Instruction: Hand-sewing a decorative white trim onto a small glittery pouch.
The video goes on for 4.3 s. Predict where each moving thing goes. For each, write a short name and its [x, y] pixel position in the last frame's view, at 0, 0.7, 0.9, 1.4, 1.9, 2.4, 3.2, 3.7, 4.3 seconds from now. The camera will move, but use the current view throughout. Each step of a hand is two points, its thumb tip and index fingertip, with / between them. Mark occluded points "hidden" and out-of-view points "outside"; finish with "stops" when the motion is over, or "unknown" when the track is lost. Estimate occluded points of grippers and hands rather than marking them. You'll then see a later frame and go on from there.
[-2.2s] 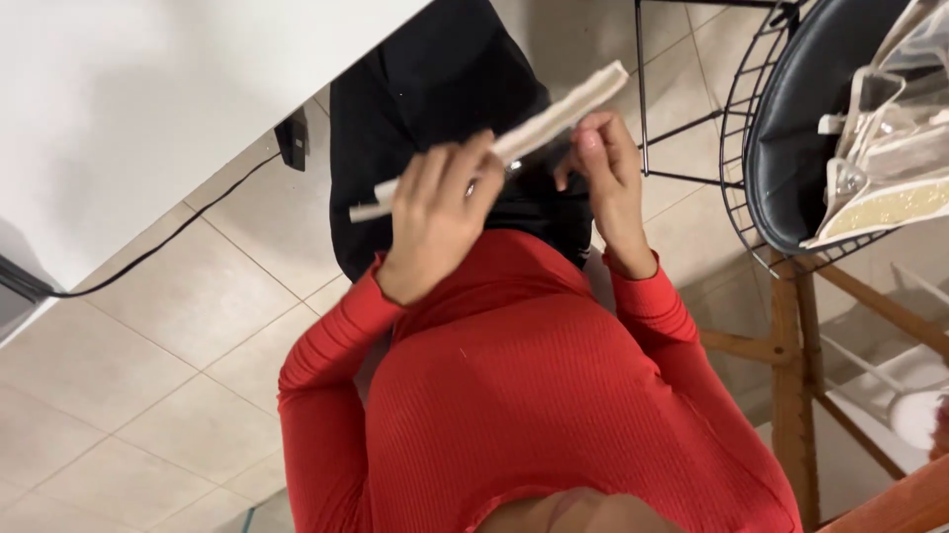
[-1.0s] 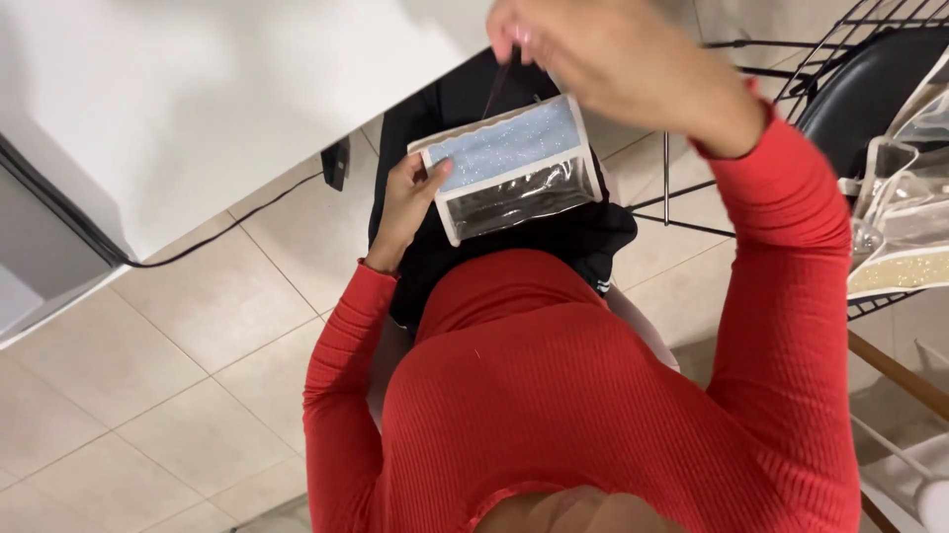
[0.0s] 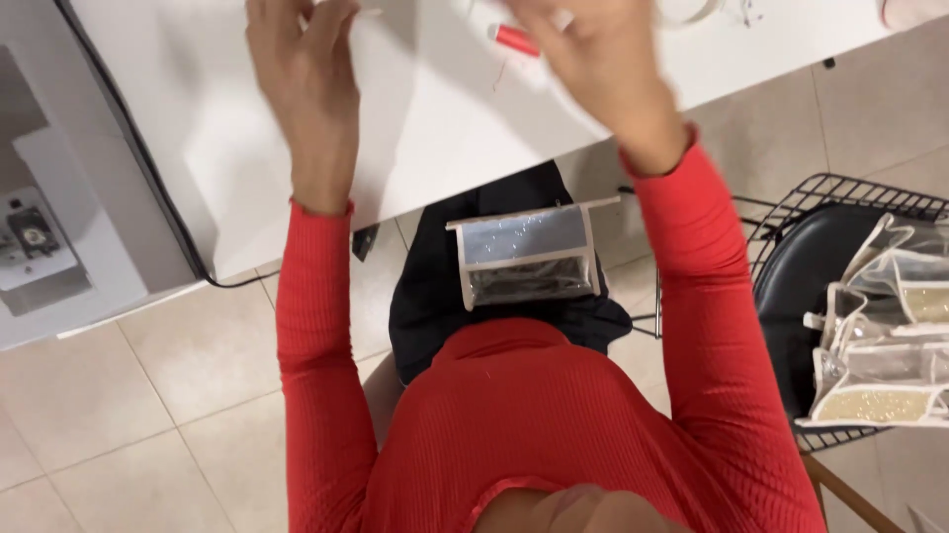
white trim strip: [360, 12] [445, 133] [523, 124] [526, 150] [524, 224] [511, 229] [513, 232] [509, 237] [510, 241]
left hand: [354, 5]/outside [433, 167]/[449, 169] [483, 205]/[499, 208] [487, 201]/[499, 182] [501, 220]/[510, 223] [509, 233]/[498, 234] [511, 236]/[503, 221] [492, 240]/[481, 239] [498, 244]/[486, 257]

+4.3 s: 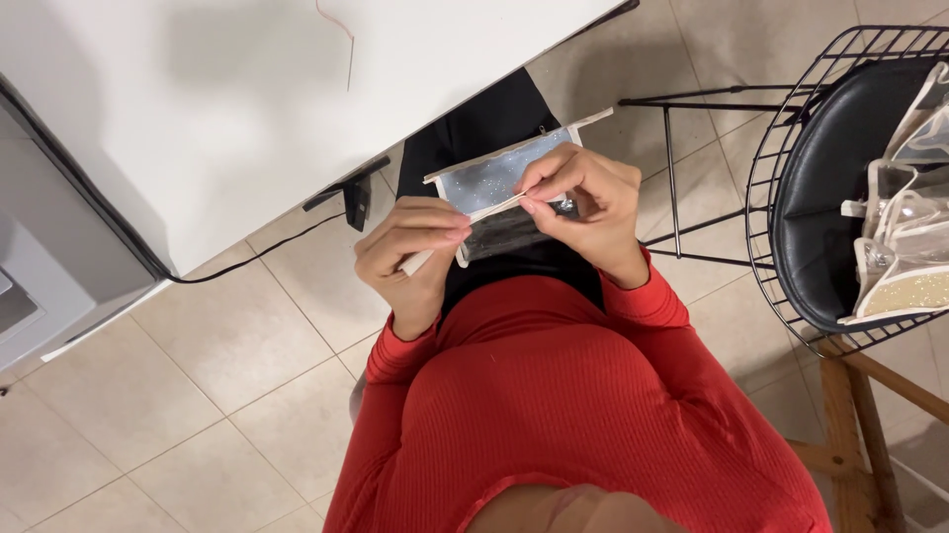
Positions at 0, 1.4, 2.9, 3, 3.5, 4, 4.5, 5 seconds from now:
white trim strip: [489, 212] [455, 218] [432, 212] [432, 203] [636, 185] [639, 156] [630, 147] [503, 123]
left hand: [475, 220]/[463, 237] [460, 213]/[452, 219] [449, 200]/[440, 208] [421, 204]/[412, 212] [498, 219]/[490, 211] [540, 233]/[531, 225] [430, 198]/[410, 169] [437, 196]/[417, 168]
right hand: [516, 197]/[528, 199] [505, 198]/[517, 203] [524, 186]/[542, 188] [554, 171]/[571, 176] [751, 148]/[770, 118] [717, 124]/[671, 75] [538, 149]/[523, 144] [443, 172]/[434, 160]

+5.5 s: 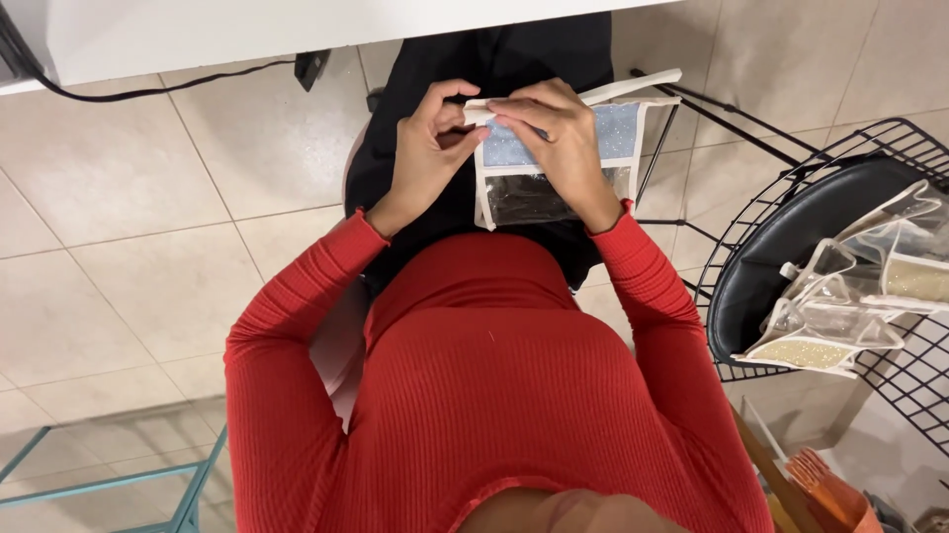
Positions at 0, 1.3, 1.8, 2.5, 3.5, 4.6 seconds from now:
clear pouch with blue glitter panel: [537, 166] [564, 206] [560, 214] [566, 201] [551, 211] [540, 203]
white trim strip: [590, 96] [584, 225] [575, 232] [588, 203] [576, 191] [524, 173]
left hand: [490, 138]/[478, 90] [581, 200]/[608, 182] [578, 218]/[591, 216] [559, 193]/[567, 187] [494, 163]/[488, 157] [508, 185]/[512, 141]
right hand: [496, 119]/[492, 102] [581, 244]/[581, 244] [611, 258]/[604, 262] [625, 213]/[631, 213] [645, 227]/[635, 230] [538, 176]/[532, 173]

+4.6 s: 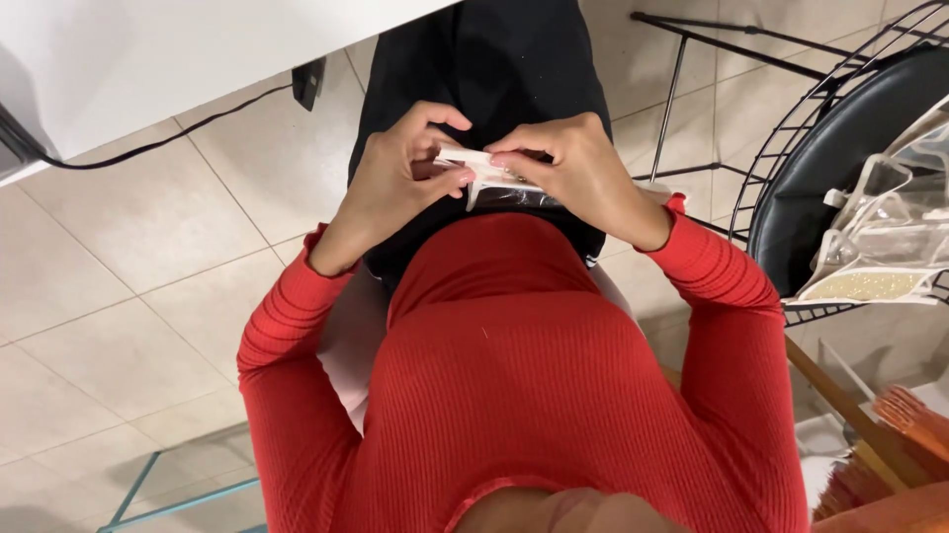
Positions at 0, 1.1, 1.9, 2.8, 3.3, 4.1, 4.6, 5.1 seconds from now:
clear pouch with blue glitter panel: [519, 185] [523, 193] [522, 194] [523, 193] [523, 191] [557, 180] [549, 187] [547, 170]
white trim strip: [482, 160] [493, 165] [486, 161] [485, 153] [488, 154] [554, 142] [545, 143] [504, 132]
sewing needle with red thread: hidden hidden hidden hidden hidden outside outside [449, 39]
left hand: [468, 175]/[463, 128] [483, 172]/[478, 173] [489, 167]/[476, 168] [496, 163]/[489, 130] [483, 154]/[484, 149] [479, 144]/[481, 135] [481, 147]/[483, 134] [473, 138]/[477, 127]
right hand: [497, 160]/[490, 158] [512, 162]/[507, 162] [503, 161]/[495, 159] [506, 155]/[501, 152] [506, 150]/[500, 146] [372, 46]/outside [387, 34]/outside [456, 94]/[453, 93]

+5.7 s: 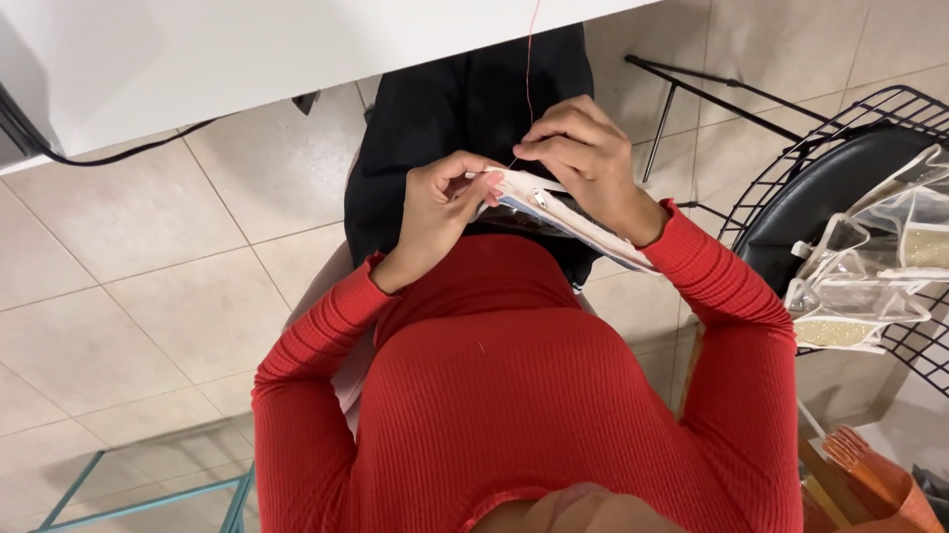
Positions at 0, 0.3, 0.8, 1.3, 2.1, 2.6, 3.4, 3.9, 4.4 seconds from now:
clear pouch with blue glitter panel: [560, 219] [559, 220] [560, 220] [556, 225] [488, 206] [572, 216] [595, 229] [595, 226] [604, 223]
white trim strip: [541, 182] [539, 182] [536, 182] [519, 182] [503, 167] [571, 176] [581, 189] [577, 185] [576, 176]
sewing needle with red thread: [515, 160] [514, 161] [513, 163] [504, 167] hidden hidden [517, 224] [518, 223] [516, 215]
left hand: [495, 177]/[504, 172] [496, 178]/[502, 173] [494, 180]/[500, 172] [491, 175]/[502, 171] [491, 176]/[496, 166] [496, 176]/[498, 174] [498, 196]/[503, 194] [499, 200]/[504, 199] [496, 203]/[499, 203]
right hand: [526, 141]/[518, 148] [526, 146]/[517, 154] [523, 152]/[517, 158] [518, 157]/[510, 166] [506, 212]/[502, 205] [802, 516]/[815, 522] [515, 236]/[514, 235] [515, 239]/[513, 237] [513, 230]/[512, 228]

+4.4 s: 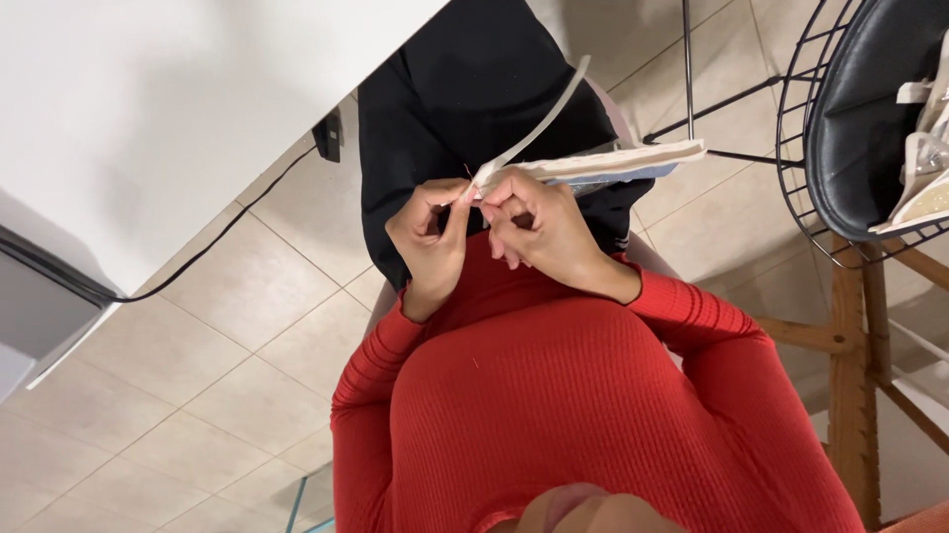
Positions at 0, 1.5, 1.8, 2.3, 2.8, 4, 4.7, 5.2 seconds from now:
clear pouch with blue glitter panel: [593, 166] [576, 181] [571, 184] [529, 206] [511, 210] [519, 212] [501, 207] [495, 210]
white trim strip: [541, 127] [550, 141] [552, 140] [492, 191] [495, 193] [476, 199] [491, 193] [489, 199]
left hand: [469, 190]/[470, 190] [482, 193]/[481, 185] [480, 191]/[483, 189] [474, 195]/[471, 187] [487, 189]/[489, 176] [482, 206]/[479, 198] [486, 189]/[484, 179] [483, 183]/[487, 194]

